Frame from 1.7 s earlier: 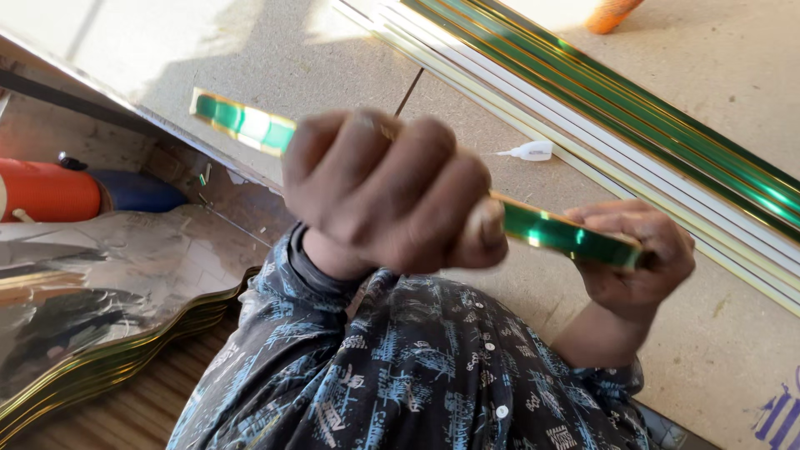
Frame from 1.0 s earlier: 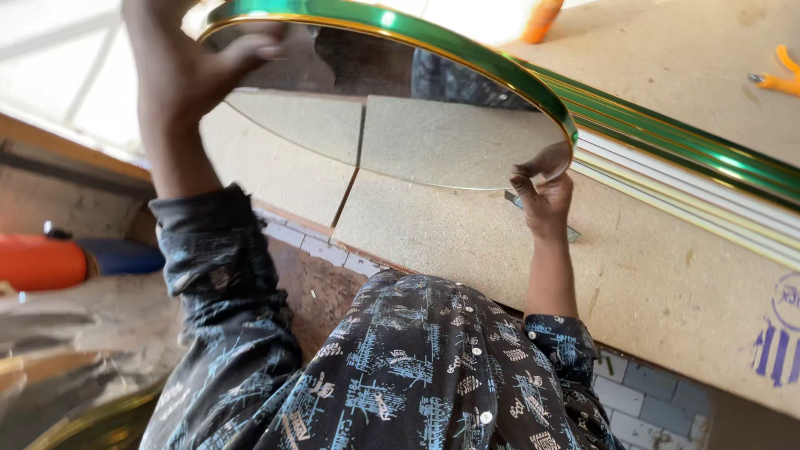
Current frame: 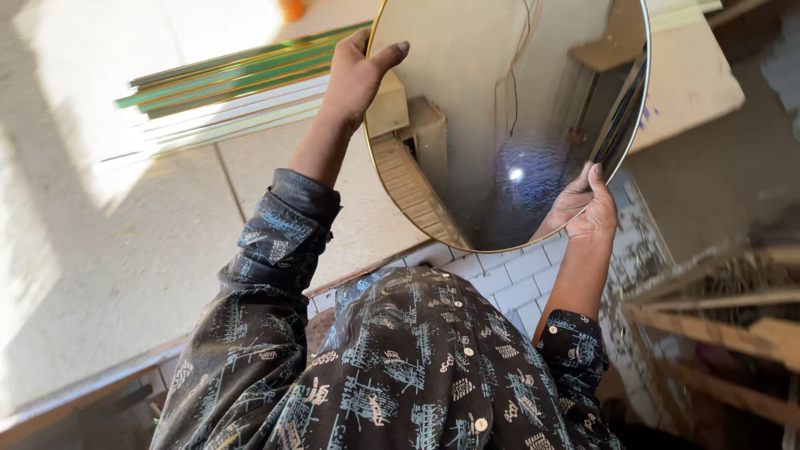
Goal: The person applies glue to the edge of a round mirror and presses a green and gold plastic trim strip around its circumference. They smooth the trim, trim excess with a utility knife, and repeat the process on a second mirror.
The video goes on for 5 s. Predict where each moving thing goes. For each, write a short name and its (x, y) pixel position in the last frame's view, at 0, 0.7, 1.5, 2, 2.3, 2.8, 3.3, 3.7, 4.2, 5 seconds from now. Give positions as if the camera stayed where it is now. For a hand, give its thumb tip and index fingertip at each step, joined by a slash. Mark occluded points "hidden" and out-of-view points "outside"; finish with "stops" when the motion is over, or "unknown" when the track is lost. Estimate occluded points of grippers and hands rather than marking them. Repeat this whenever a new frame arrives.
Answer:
round mirror with green and gold trim: (506, 106) (794, 318) outside outside outside outside outside outside outside outside
left hand: (405, 46)/(401, 41) (636, 225)/(647, 208) outside outside outside outside outside outside outside (754, 63)/(732, 75)
right hand: (604, 158)/(592, 156) (712, 377)/(721, 377) outside outside outside outside outside outside outside outside

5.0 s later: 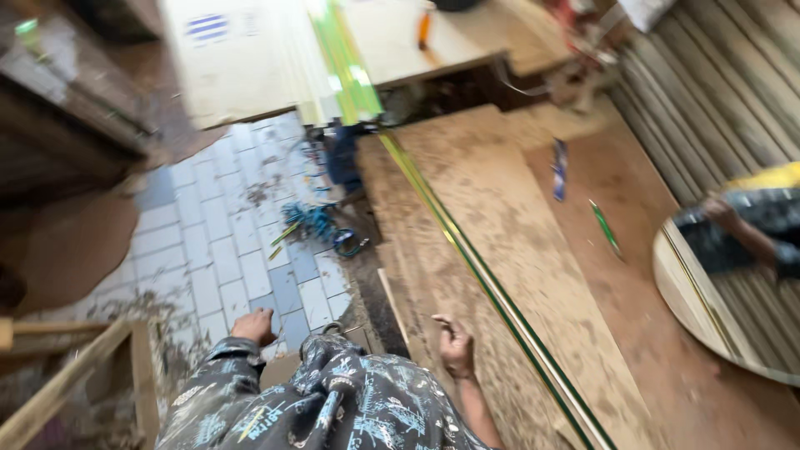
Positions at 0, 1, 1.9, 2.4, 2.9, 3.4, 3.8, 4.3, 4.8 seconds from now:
left hand: (285, 333)/(278, 307) (85, 392)/(51, 409) outside outside outside outside outside outside outside
right hand: (446, 325)/(436, 314) (228, 256)/(222, 256) (33, 305)/(18, 293) (15, 330)/(12, 317) (58, 303)/(64, 292) outside outside outside outside

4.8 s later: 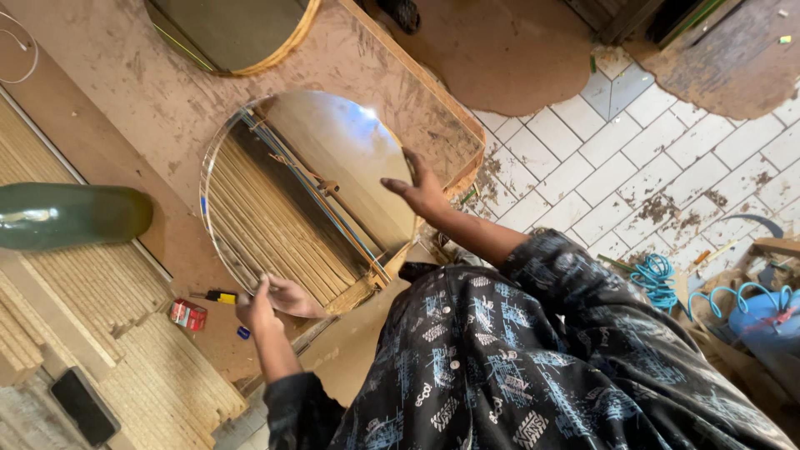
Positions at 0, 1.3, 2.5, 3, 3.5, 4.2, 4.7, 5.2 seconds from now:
round mirror with tan board backing: hidden (405, 172) hidden hidden outside outside hidden hidden
round mirror with bare edge: (309, 204) (300, 223) (281, 205) (284, 205) hidden hidden hidden hidden
left hand: (261, 270)/(255, 273) (190, 236)/(203, 251) (187, 222)/(200, 242) unknown
right hand: (383, 181)/(404, 149) (445, 149)/(443, 152) unknown

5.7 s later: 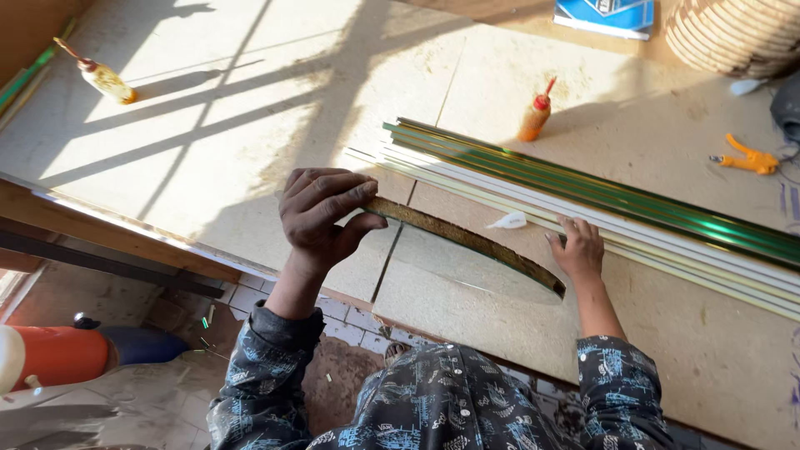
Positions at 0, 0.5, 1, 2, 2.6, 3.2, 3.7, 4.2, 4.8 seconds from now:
round mirror with tan board backing: (444, 256) (427, 227) (421, 224) (413, 265) (389, 238) (375, 229) (368, 200) (375, 192) (383, 194)
small white glue bottle: (510, 221) hidden hidden (509, 231) (479, 223) (410, 193) (381, 184) (381, 178) (384, 171)
green and gold trim strip with pale underside: (581, 245) (577, 237) (574, 239) (574, 231) (542, 201) (486, 130) stops
left hand: (393, 220)/(377, 184) (368, 173)/(349, 151) (358, 172)/(345, 147) (347, 293)/(338, 264) (319, 273)/(308, 251) (310, 261)/(306, 251) (306, 236)/(303, 228) (304, 221)/(303, 216) (313, 222)/(305, 211)
right hand: (543, 231)/(557, 210) (566, 235)/(549, 212) (558, 225)/(549, 211) (512, 244)/(505, 229) (474, 242)/(481, 231) (408, 215)/(412, 203) (375, 209)/(382, 198) (373, 206)/(379, 198) (372, 200)/(377, 194)

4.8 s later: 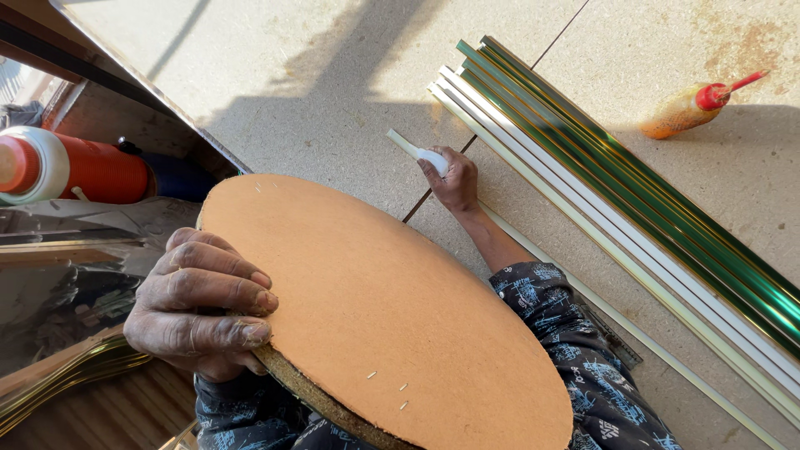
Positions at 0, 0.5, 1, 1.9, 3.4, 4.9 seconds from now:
round mirror with tan board backing: (381, 319) (384, 339) (367, 303) (383, 263) (396, 286) hidden
small white glue bottle: (432, 161) (574, 86) (580, 68) stops
green and gold trim strip with pale underside: (600, 304) (600, 304) (597, 304) outside outside (419, 393)
left hand: (257, 373)/(261, 329) (266, 394)/(269, 338) (268, 331)/(271, 284) (427, 212)/(425, 120) (461, 265)/(468, 234) unknown
right hand: (417, 159)/(427, 150) (574, 74)/(588, 63) (438, 145)/(440, 145) (676, 256)/(613, 213) (532, 317)/(498, 280) (475, 296)/(451, 293)

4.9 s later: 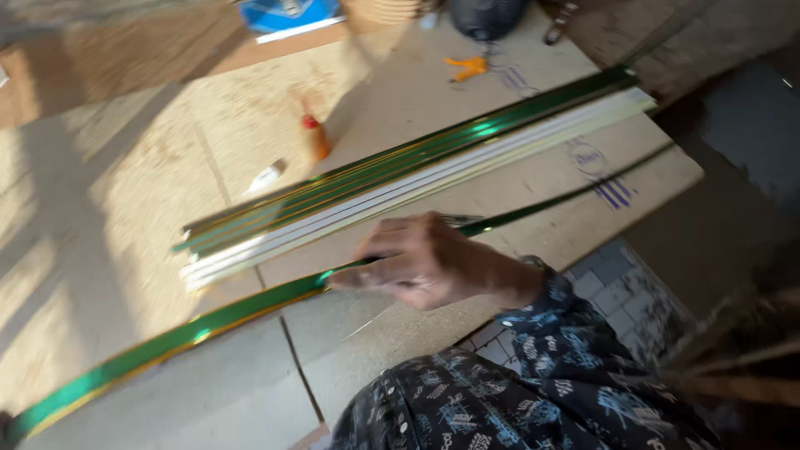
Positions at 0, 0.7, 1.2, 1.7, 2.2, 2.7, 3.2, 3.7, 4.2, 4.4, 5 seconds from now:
round mirror with tan board backing: hidden hidden (96, 418) (78, 420) (147, 400) (244, 347) (188, 373) (103, 402) (67, 412) (79, 405) outside
green and gold trim strip with pale underside: (331, 278) (438, 267) (202, 342) (169, 325) (175, 321) (181, 307) (171, 283) (109, 296) (39, 348) (31, 353) outside
right hand: (363, 287)/(331, 284) (228, 382)/(212, 364) (261, 339)/(191, 357) (292, 327)/(248, 320) (299, 313)/(268, 317) (298, 306)/(217, 315) (253, 290)/(168, 297) (301, 275)/(236, 266) (285, 306)/(240, 300) (282, 317)/(241, 307) (215, 377)/(146, 394)

